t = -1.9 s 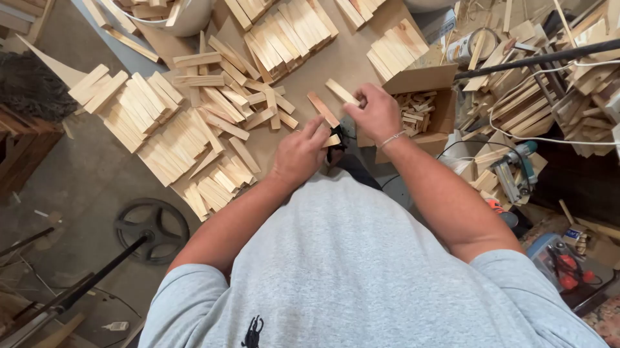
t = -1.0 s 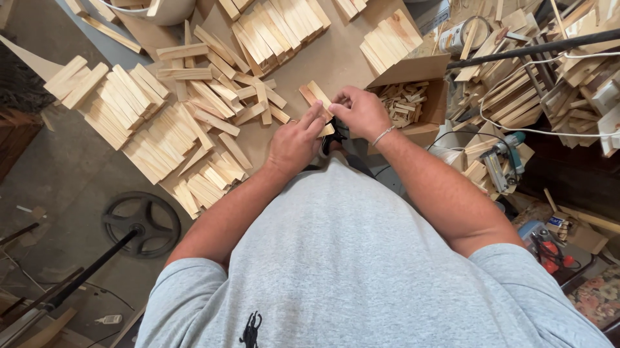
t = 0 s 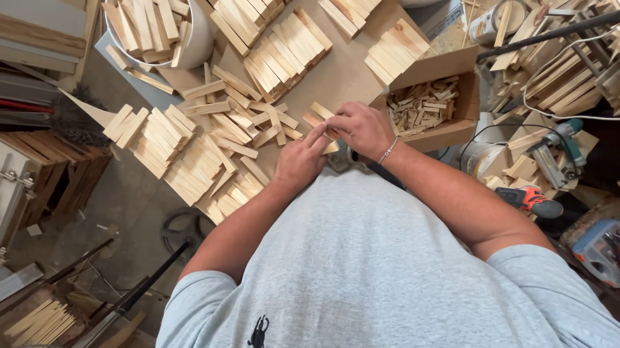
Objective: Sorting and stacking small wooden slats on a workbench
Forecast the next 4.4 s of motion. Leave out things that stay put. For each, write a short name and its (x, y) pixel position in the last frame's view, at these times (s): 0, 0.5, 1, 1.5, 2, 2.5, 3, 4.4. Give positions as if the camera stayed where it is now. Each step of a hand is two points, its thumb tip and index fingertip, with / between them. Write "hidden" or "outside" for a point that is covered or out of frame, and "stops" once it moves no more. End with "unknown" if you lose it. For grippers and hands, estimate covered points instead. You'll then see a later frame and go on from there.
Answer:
pale wooden slat: (324, 112) (364, 81) (369, 75) stops
pale wooden slat: (329, 148) (333, 140) (364, 105) (371, 104) (362, 98) (362, 98) (360, 98) (341, 134)
left hand: (322, 153)/(322, 145) (328, 145)/(331, 133) (357, 115)/(358, 104) (364, 114)/(366, 103) (360, 107)/(360, 95) (359, 109)/(361, 95) (358, 110)/(359, 96) (347, 153)/(360, 116)
right hand: (332, 126)/(333, 124) (371, 96)/(367, 91) (376, 109)/(378, 102) (382, 103)/(385, 92) (383, 104)/(386, 85) (382, 107)/(385, 88) (383, 105)/(391, 81) (346, 143)/(349, 148)

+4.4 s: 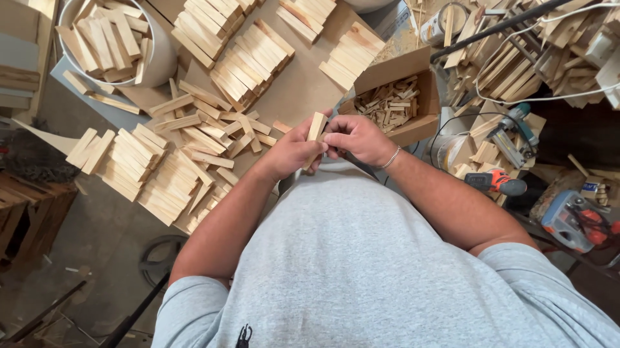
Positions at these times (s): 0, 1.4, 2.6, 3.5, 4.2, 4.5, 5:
pale wooden slat: (316, 130) (328, 91) (334, 79) stops
pale wooden slat: (316, 159) (302, 98) (315, 97) (337, 106) (298, 122) (293, 125) (289, 124)
left hand: (324, 148)/(331, 112) (317, 96)/(315, 100) (334, 100)/(329, 103) (319, 97)/(327, 97) (310, 142)/(297, 130) (309, 139)/(296, 132) (299, 143)/(291, 133)
right hand: (322, 138)/(325, 143) (334, 106)/(343, 102) (350, 99)/(349, 93) (352, 106)/(344, 109) (313, 133)/(313, 126) (315, 134)/(309, 132) (309, 138)/(305, 134)

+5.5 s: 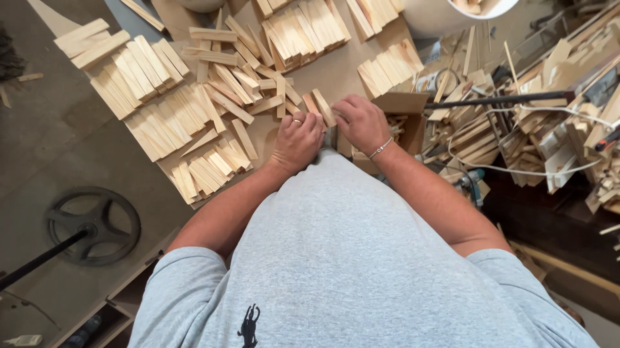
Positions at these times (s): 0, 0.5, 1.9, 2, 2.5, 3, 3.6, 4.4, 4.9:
pale wooden slat: (324, 107) (326, 103) (389, 76) (389, 76) hidden hidden hidden hidden hidden
small bunch of wooden slats: hidden hidden hidden hidden (378, 89) (372, 86) (361, 82) outside outside
left hand: (324, 129)/(320, 117) (325, 128)/(322, 121) (367, 114)/(363, 104) (374, 107)/(378, 89) (364, 92)/(371, 83) (367, 94)/(368, 89) (353, 100)/(348, 81) outside (281, 105)/(272, 101)
right hand: (336, 116)/(334, 107) (333, 126)/(336, 117) (410, 94)/(408, 86) (405, 104)/(402, 91) (415, 101)/(412, 93) (374, 99)/(372, 83) (373, 81)/(369, 65) outside outside

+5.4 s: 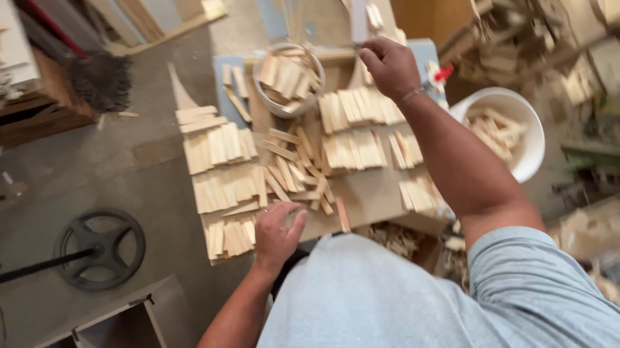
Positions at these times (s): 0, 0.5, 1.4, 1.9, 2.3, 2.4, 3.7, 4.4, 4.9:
pale wooden slat: hidden (384, 223) (408, 205) (381, 199) (386, 210) (374, 209) (259, 236) (383, 211) (379, 211)
bunch of three pale slats: hidden (416, 197) (423, 195) (406, 195) (406, 197) (406, 197) (401, 199) (393, 208) (387, 206)
left hand: (303, 212)/(302, 208) (390, 230)/(390, 218) (398, 214)/(408, 198) (397, 220)/(399, 213) (387, 218)/(387, 216) (369, 223)/(376, 216) (250, 249)/(253, 257) (381, 221)/(378, 225) (385, 227)/(375, 227)
right hand: (365, 52)/(361, 49) (427, 212)/(430, 206) (416, 214)/(432, 200) (406, 214)/(413, 206) (405, 215)/(414, 200) (405, 215)/(415, 198) (398, 218)/(408, 198) (390, 228)/(397, 211) (386, 229)/(391, 207)

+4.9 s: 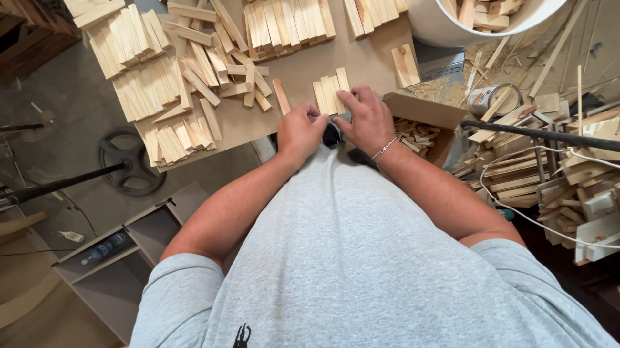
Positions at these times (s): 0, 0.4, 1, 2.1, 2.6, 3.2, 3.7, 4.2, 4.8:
pale wooden slat: (321, 99) (318, 96) (309, 85) hidden hidden hidden hidden hidden hidden
bunch of three pale slats: (336, 92) (334, 92) (337, 83) (311, 57) outside outside outside hidden hidden
left hand: (326, 117)/(319, 119) (324, 119)/(322, 103) (315, 110)/(310, 105) (174, 165)/(165, 165) (131, 152)/(133, 157) (109, 145)/(110, 148) (113, 149)/(115, 151) (129, 150)/(134, 154) (245, 106)/(234, 87)
right hand: (337, 121)/(339, 92) (339, 117)/(340, 87) (336, 106)/(345, 75) (320, 77)/(323, 55) outside outside outside unknown

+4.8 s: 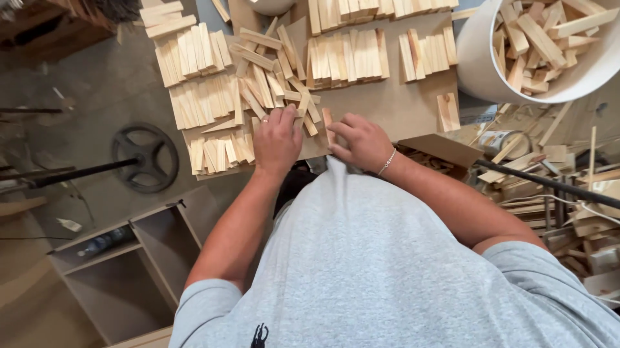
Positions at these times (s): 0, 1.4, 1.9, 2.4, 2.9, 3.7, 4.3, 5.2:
pale wooden slat: hidden hidden (377, 124) (380, 126) (373, 122) (362, 126) (382, 134) (381, 126)
left hand: (298, 125)/(292, 107) (378, 130)/(373, 126) (382, 142)/(375, 141) (389, 147)/(373, 141) (377, 136)/(369, 135) (360, 144)/(361, 129) (383, 143)/(379, 139) (293, 122)/(287, 106)
right hand: (330, 146)/(330, 128) (390, 118)/(387, 107) (390, 131)/(394, 117) (403, 130)/(410, 127) (394, 142)/(403, 138) (388, 143)/(395, 136) (388, 137)/(389, 132) (387, 131)/(395, 118)

